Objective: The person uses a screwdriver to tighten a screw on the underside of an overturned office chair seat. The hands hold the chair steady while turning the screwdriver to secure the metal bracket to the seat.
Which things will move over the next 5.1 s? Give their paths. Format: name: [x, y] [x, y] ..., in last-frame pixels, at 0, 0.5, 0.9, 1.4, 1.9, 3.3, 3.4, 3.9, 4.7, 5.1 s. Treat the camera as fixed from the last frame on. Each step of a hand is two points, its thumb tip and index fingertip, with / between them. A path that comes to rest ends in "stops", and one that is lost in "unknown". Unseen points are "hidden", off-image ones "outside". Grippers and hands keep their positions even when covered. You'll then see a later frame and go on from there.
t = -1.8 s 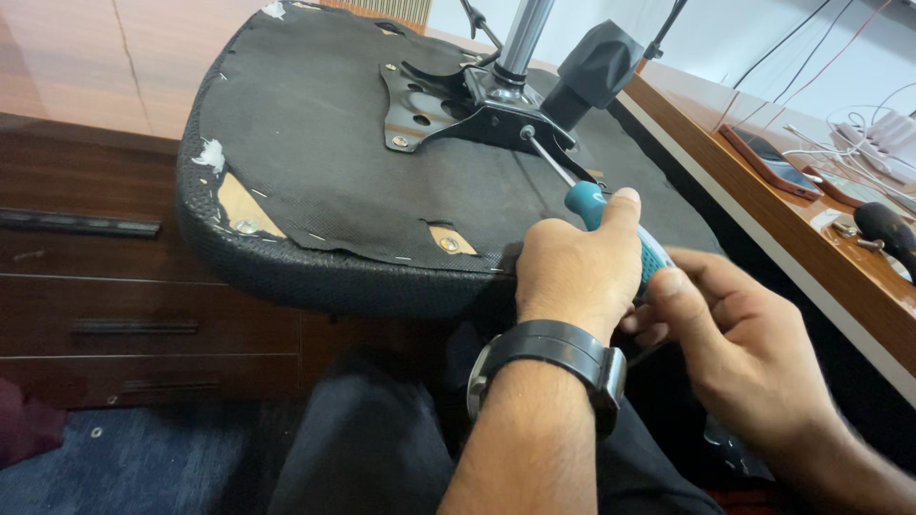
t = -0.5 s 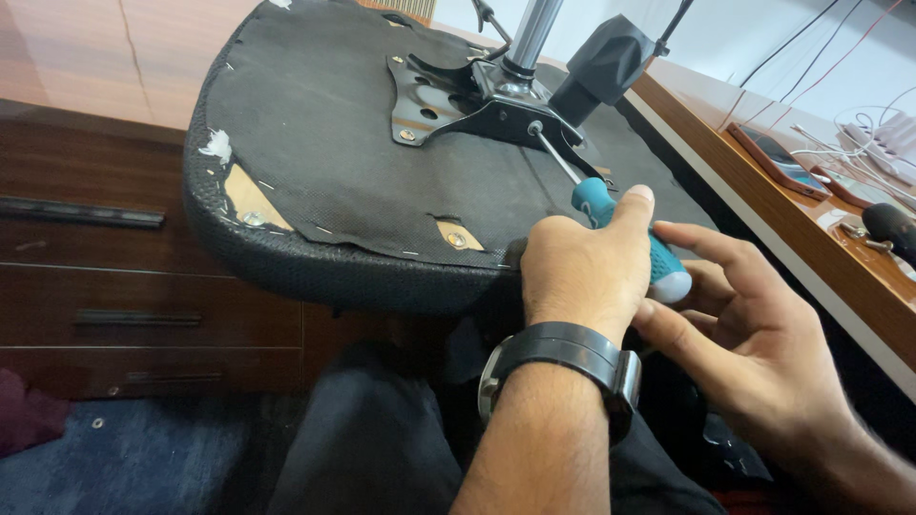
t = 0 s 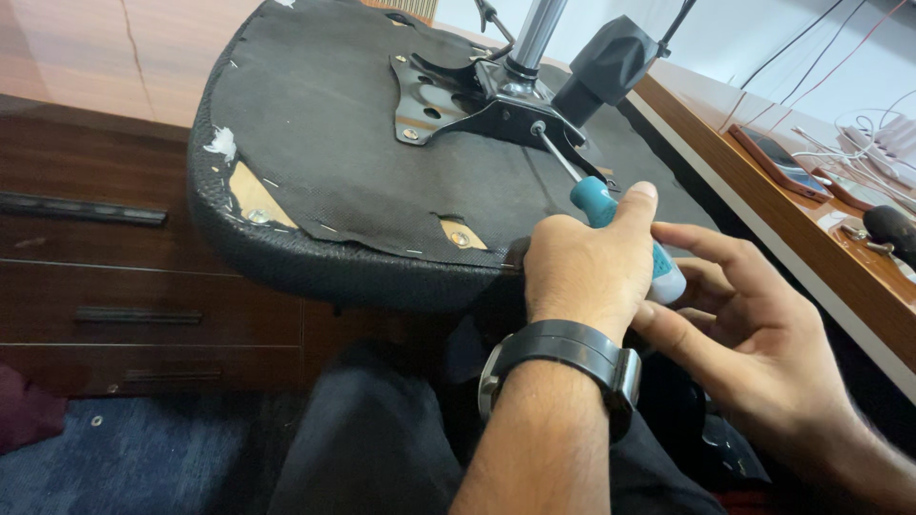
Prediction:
right hand: [656, 322]/[658, 242] [664, 318]/[665, 248] [671, 286]/[654, 259] [670, 278]/[668, 238] [657, 295]/[661, 222] [668, 290]/[665, 231] [669, 314]/[670, 237] [662, 318]/[659, 246] [662, 305]/[670, 233] [669, 295]/[664, 238]

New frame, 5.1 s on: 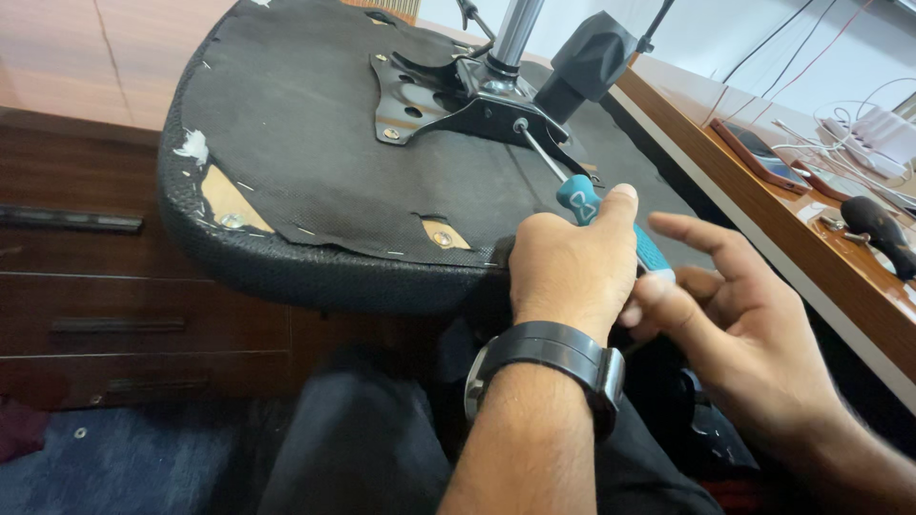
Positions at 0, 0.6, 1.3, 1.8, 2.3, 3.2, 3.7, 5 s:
left hand: [628, 183]/[619, 248] [624, 190]/[598, 247] [620, 186]/[599, 240] [627, 183]/[606, 246] [621, 183]/[606, 244] [625, 185]/[602, 243] [627, 186]/[627, 256] [625, 186]/[612, 247]
right hand: [650, 290]/[644, 234] [641, 310]/[651, 225] [654, 285]/[636, 252] [647, 279]/[631, 262] [656, 279]/[634, 258] [654, 276]/[632, 259] [655, 281]/[646, 235] [650, 292]/[648, 230]

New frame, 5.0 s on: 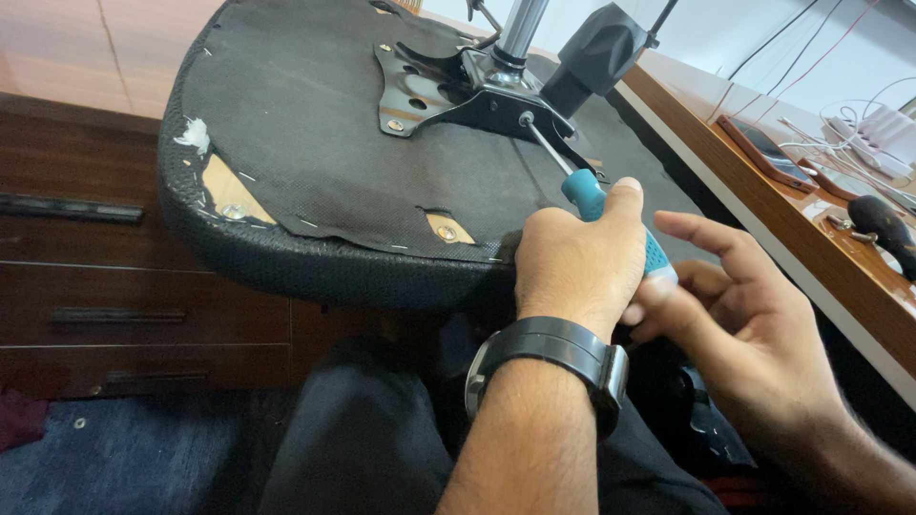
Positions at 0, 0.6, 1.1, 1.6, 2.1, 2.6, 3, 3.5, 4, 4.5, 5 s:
teal and grey screwdriver: [585, 193] [584, 192] [582, 188] [585, 190] [586, 191] [587, 190] [592, 187] [582, 188] [583, 185] [568, 186] [568, 189]
left hand: [633, 180]/[618, 242] [637, 177]/[610, 236] [626, 172]/[617, 241] [628, 177]/[611, 246] [623, 183]/[616, 250] [624, 183]/[603, 241] [629, 186]/[624, 252] [613, 176]/[601, 237] [622, 181]/[604, 228] [612, 166]/[603, 225] [603, 168]/[589, 222]
right hand: [655, 289]/[655, 226] [648, 306]/[650, 226] [656, 293]/[650, 244] [656, 276]/[640, 266] [650, 270]/[641, 254] [669, 263]/[643, 271] [662, 298]/[670, 233] [653, 314]/[666, 232] [630, 312]/[637, 231] [612, 304]/[623, 217] [625, 328]/[631, 244]

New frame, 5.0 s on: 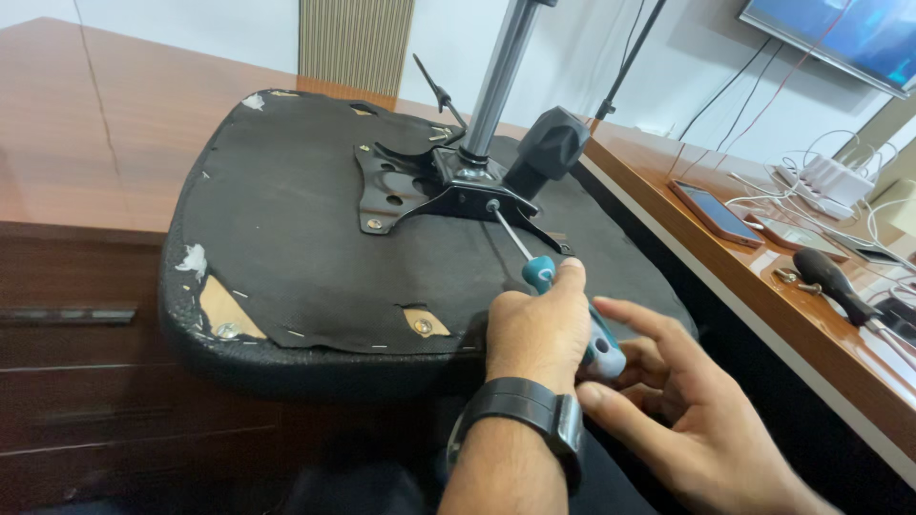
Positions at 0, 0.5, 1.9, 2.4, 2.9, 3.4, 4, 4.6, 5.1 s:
teal and grey screwdriver: [541, 273] [556, 271] [556, 268] [556, 261] [558, 264] [554, 267] [553, 259] [562, 260] [564, 267]
left hand: [569, 256]/[564, 300] [585, 251]/[581, 298] [588, 259]/[591, 299] [592, 252]/[590, 289] [588, 258]/[592, 293] [584, 249]/[583, 288] [581, 247]/[587, 284] [601, 260]/[609, 291] [606, 257]/[607, 293]
right hand: [606, 401]/[604, 318] [626, 381]/[617, 304] [641, 347]/[617, 343] [653, 338]/[629, 318] [640, 356]/[626, 312] [637, 378]/[625, 312] [631, 350]/[618, 303] [649, 325]/[624, 330] [657, 333]/[635, 334]

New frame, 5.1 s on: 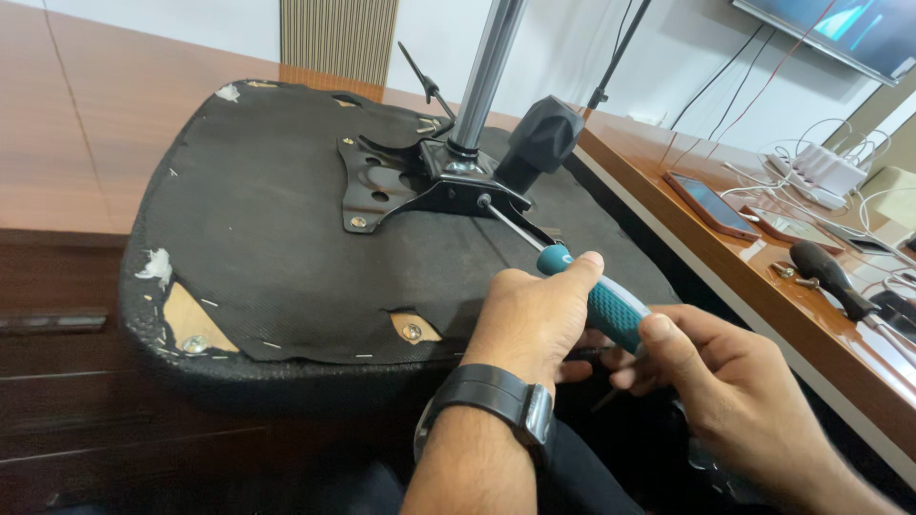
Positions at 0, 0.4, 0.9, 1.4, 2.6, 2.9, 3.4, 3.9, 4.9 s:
left hand: [598, 254]/[599, 290] [592, 245]/[591, 292] [591, 241]/[589, 287] [583, 238]/[581, 287] [591, 255]/[599, 287] [589, 252]/[589, 290] [593, 241]/[585, 288] [590, 245]/[577, 288] [589, 254]/[587, 289]
right hand: [650, 330]/[628, 330] [638, 340]/[620, 341] [644, 337]/[618, 336] [641, 347]/[623, 320] [643, 334]/[627, 312] [635, 361]/[626, 293] [632, 365]/[626, 298] [632, 381]/[614, 302] [635, 372]/[617, 292]

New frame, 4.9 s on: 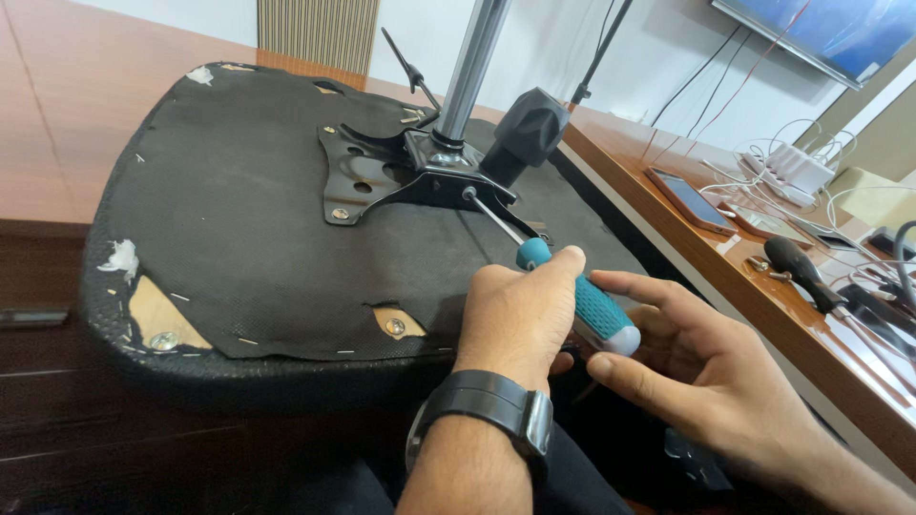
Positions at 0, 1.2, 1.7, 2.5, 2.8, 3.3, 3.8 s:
right hand: [617, 370]/[599, 290] [629, 347]/[615, 303] [641, 332]/[619, 312] [629, 359]/[626, 290] [640, 332]/[621, 336] [628, 346]/[610, 321] [625, 349]/[609, 326]

